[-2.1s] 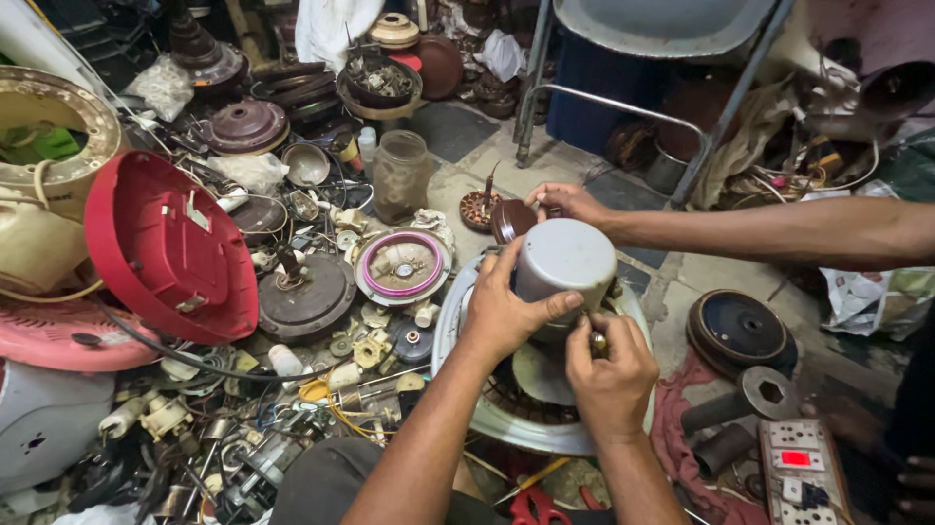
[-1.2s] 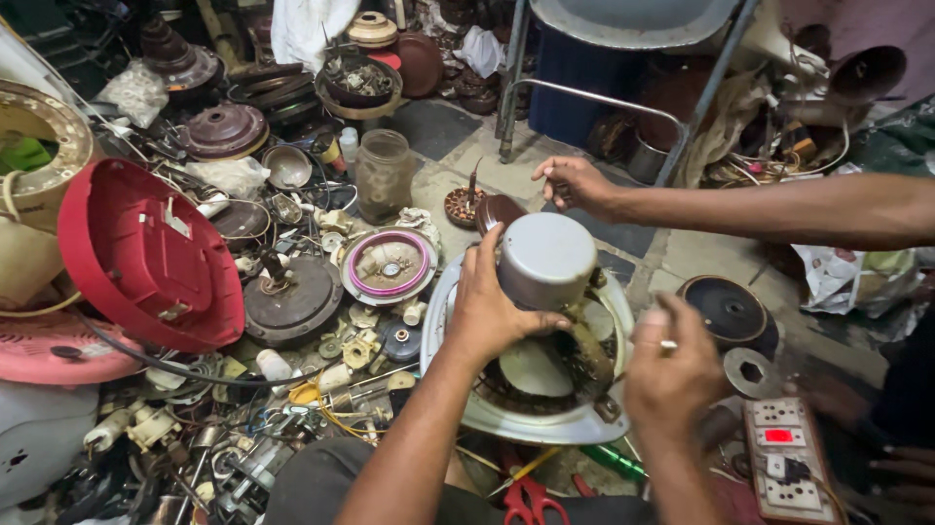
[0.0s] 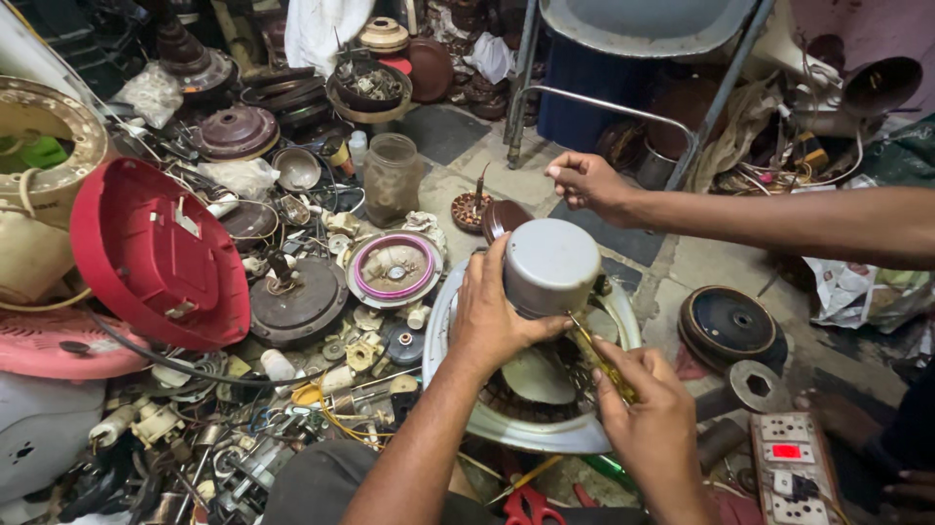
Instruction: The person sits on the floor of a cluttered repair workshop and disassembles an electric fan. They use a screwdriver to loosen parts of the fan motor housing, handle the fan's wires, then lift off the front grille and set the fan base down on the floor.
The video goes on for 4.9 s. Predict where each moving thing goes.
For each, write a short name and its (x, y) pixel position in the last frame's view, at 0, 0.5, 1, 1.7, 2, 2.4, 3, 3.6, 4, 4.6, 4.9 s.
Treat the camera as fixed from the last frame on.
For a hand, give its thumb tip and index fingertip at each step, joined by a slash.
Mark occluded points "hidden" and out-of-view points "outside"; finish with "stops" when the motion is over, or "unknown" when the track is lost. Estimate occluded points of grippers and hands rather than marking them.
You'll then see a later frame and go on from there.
white exhaust fan with grey motor housing: (541, 328) (537, 330) (527, 329) (520, 328) (525, 331) (530, 327) (522, 321) (511, 329) (501, 326) (513, 335) (526, 338)
yellow-handled screwdriver: (605, 362) (593, 347) (590, 351) (604, 360) (654, 430) (662, 358) (655, 294) (602, 243) (595, 247) (690, 379) (607, 443)
left hand: (568, 328)/(504, 232) (562, 325)/(499, 229) (555, 328)/(493, 231) (531, 332)/(457, 236) (413, 304)/(402, 318) (446, 354)/(456, 377) (440, 362)/(457, 380) (432, 355)/(447, 362) (427, 356)/(439, 367) (426, 371)/(446, 391) (435, 393)/(445, 397)
right hand: (599, 377)/(601, 339) (595, 344)/(603, 339) (580, 358)/(596, 344) (610, 359)/(611, 362) (628, 411)/(626, 427) (633, 346)/(627, 361) (631, 286)/(638, 283) (560, 259)/(581, 221) (550, 263)/(567, 226) (664, 345)/(706, 319) (607, 427)/(590, 378)

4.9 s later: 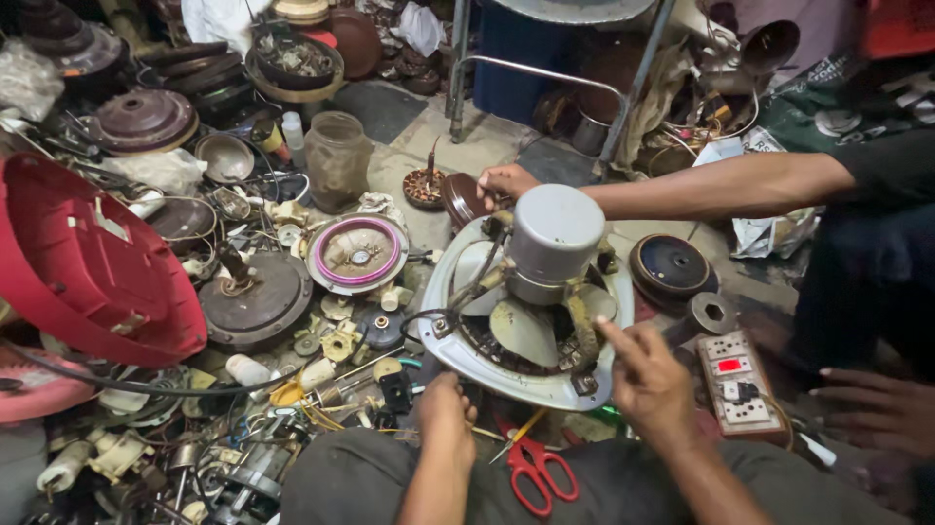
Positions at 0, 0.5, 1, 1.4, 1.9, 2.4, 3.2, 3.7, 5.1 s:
white exhaust fan with grey motor housing: (541, 292) (541, 292) (541, 292) (534, 294) (530, 300) (522, 295) (524, 288) stops
yellow-handled screwdriver: (631, 372) (605, 386) (580, 399) (641, 380) (629, 365) (648, 313) (606, 283) (584, 292) (589, 286)
left hand: (449, 361)/(458, 364) (500, 378)/(510, 362) (518, 386)/(525, 375) (405, 310)/(408, 292) (470, 321)/(439, 314) (511, 346)/(469, 355) (516, 340)/(477, 345) (519, 341)/(482, 345) (522, 332)/(485, 346)
right hand: (626, 359)/(609, 317) (558, 404)/(554, 368) (559, 399)/(566, 390) (601, 385)/(603, 375) (599, 367)/(614, 348) (616, 308)/(619, 294) (567, 280)/(572, 276) (568, 278)/(571, 273) (569, 273)/(579, 267)

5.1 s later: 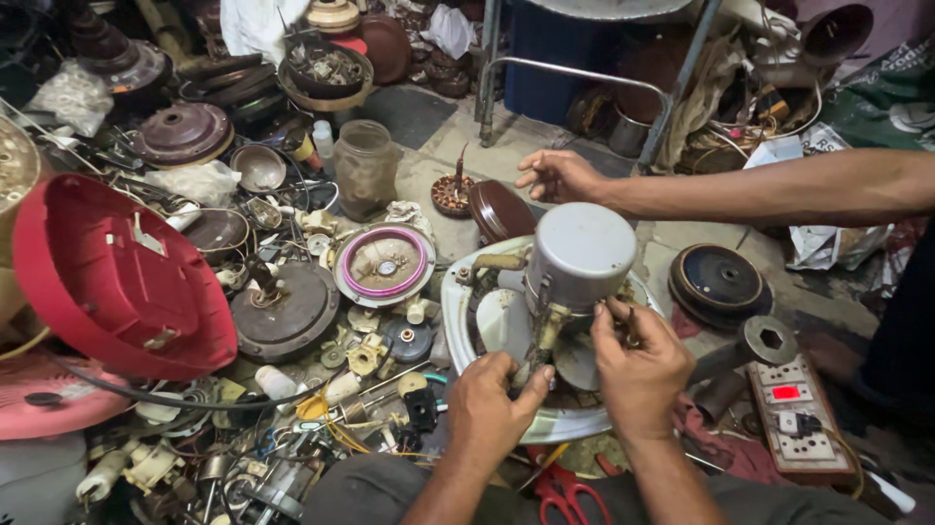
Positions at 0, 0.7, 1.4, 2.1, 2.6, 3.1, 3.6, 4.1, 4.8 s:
white exhaust fan with grey motor housing: (558, 318) (557, 318) (558, 319) (556, 313) (596, 293) (603, 299) (616, 306) (625, 315) (609, 310)
yellow-handled screwdriver: (627, 324) (627, 317) (620, 321) (647, 317) (645, 272) (676, 227) (681, 238) (683, 252) (660, 300)
left hand: (550, 371)/(509, 383) (549, 372)/(508, 383) (548, 373)/(506, 388) (605, 265)/(548, 199) (624, 206)/(561, 166) (643, 248)/(574, 165) (658, 246)/(589, 173) (653, 264)/(600, 172) (648, 260)/(589, 173)
right hand: (604, 308)/(615, 302) (600, 303)/(606, 307) (602, 310)/(611, 306) (614, 305)/(621, 299) (622, 267)/(625, 260) (662, 223)/(675, 228) (660, 237)/(667, 241) (660, 248)/(674, 251) (641, 290)/(649, 281)

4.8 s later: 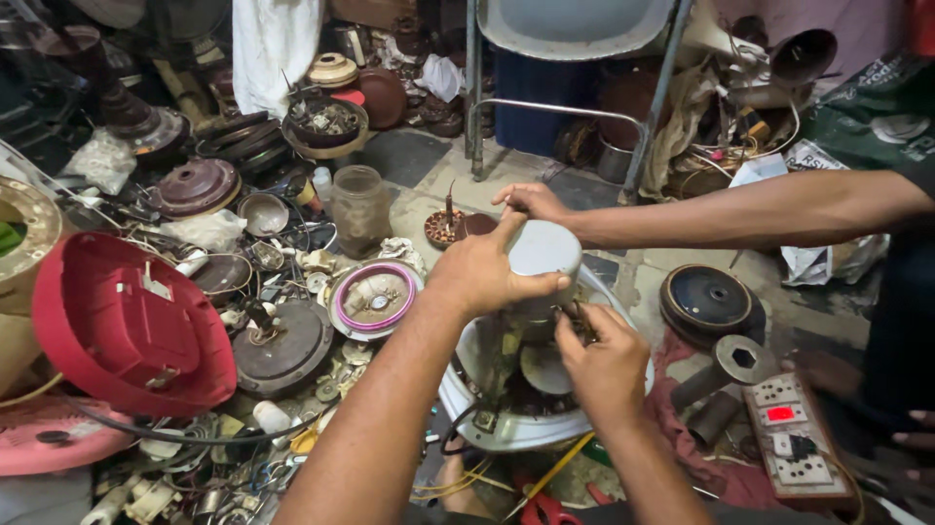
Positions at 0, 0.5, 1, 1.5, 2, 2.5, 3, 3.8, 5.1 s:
white exhaust fan with grey motor housing: (538, 335) (517, 334) (511, 334) (504, 332) (500, 336) (494, 334) (499, 333) stops
yellow-handled screwdriver: (580, 324) (558, 315) (552, 317) (550, 319) (542, 320) (570, 327) (566, 329) (546, 314) (574, 380)
left hand: (563, 288)/(518, 210) (548, 286)/(505, 214) (544, 285)/(501, 214) (545, 285)/(498, 219) (540, 287)/(493, 219) (536, 287)/(492, 220) (541, 288)/(495, 219) (542, 284)/(495, 214) (541, 287)/(493, 223)
right hand: (563, 315)/(570, 307) (544, 315)/(554, 308) (539, 314)/(548, 306) (538, 312)/(545, 306) (532, 315)/(539, 316) (541, 315)/(547, 306) (540, 316)/(547, 307) (533, 309)/(542, 308) (558, 332)/(556, 333)

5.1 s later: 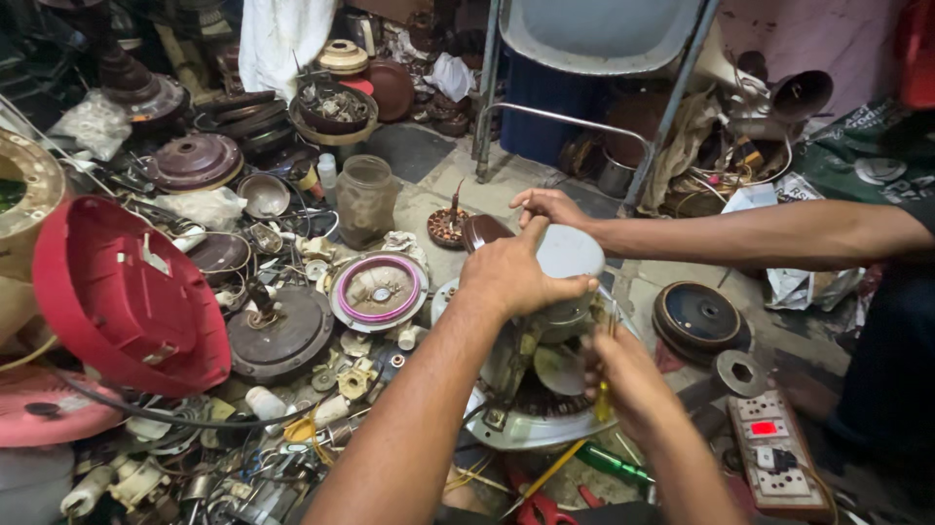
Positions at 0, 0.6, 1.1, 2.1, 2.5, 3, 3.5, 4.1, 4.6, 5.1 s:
white exhaust fan with grey motor housing: (546, 335) (542, 342) (543, 338) (535, 339) (530, 325) (522, 322) (528, 325) (550, 335) (506, 367) (510, 359)
yellow-handled screwdriver: (603, 382) (604, 355) (597, 333) (593, 342) (589, 332) (511, 385) (598, 359) (549, 456) (675, 402) (591, 387)
left hand: (591, 289)/(539, 223) (588, 294)/(537, 227) (589, 292)/(535, 226) (566, 251)/(533, 219) (448, 315)/(452, 300) (476, 369)/(488, 341) (457, 275)/(459, 260) (487, 281)/(482, 273) (462, 362)/(451, 350) (487, 358)/(479, 352)
right hand: (590, 335)/(586, 335) (597, 369)/(610, 346) (597, 355)/(602, 339) (581, 354)/(608, 343) (581, 347)/(599, 339) (498, 391)/(500, 364) (576, 380)/(580, 368) (548, 425)/(547, 415) (636, 414)/(638, 410) (574, 391)/(579, 375)

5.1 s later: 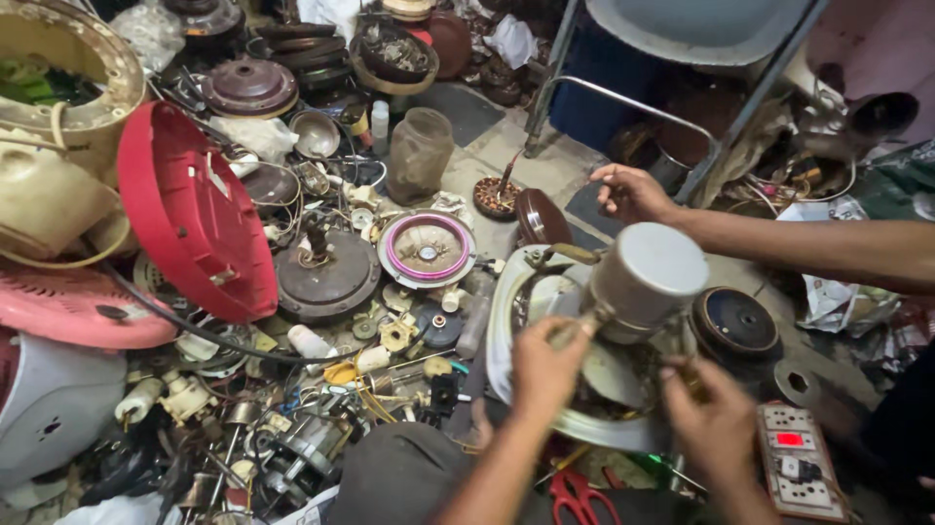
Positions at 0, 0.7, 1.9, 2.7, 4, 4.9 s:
white exhaust fan with grey motor housing: (611, 332) (637, 328) (648, 321) (626, 305) (683, 307) (659, 307)
yellow-handled screwdriver: (690, 372) (685, 375) (705, 332) (707, 296) (743, 329) (729, 316)
left hand: (590, 328)/(576, 321) (579, 337)/(574, 326) (613, 341)/(601, 322) (668, 370)/(673, 354) (773, 196)/(746, 186) (761, 182)/(729, 180)
right hand: (671, 374)/(677, 359) (655, 379)/(661, 373) (666, 326)/(668, 322) (675, 298)/(682, 295) (711, 312)/(713, 309) (715, 297)/(724, 310)

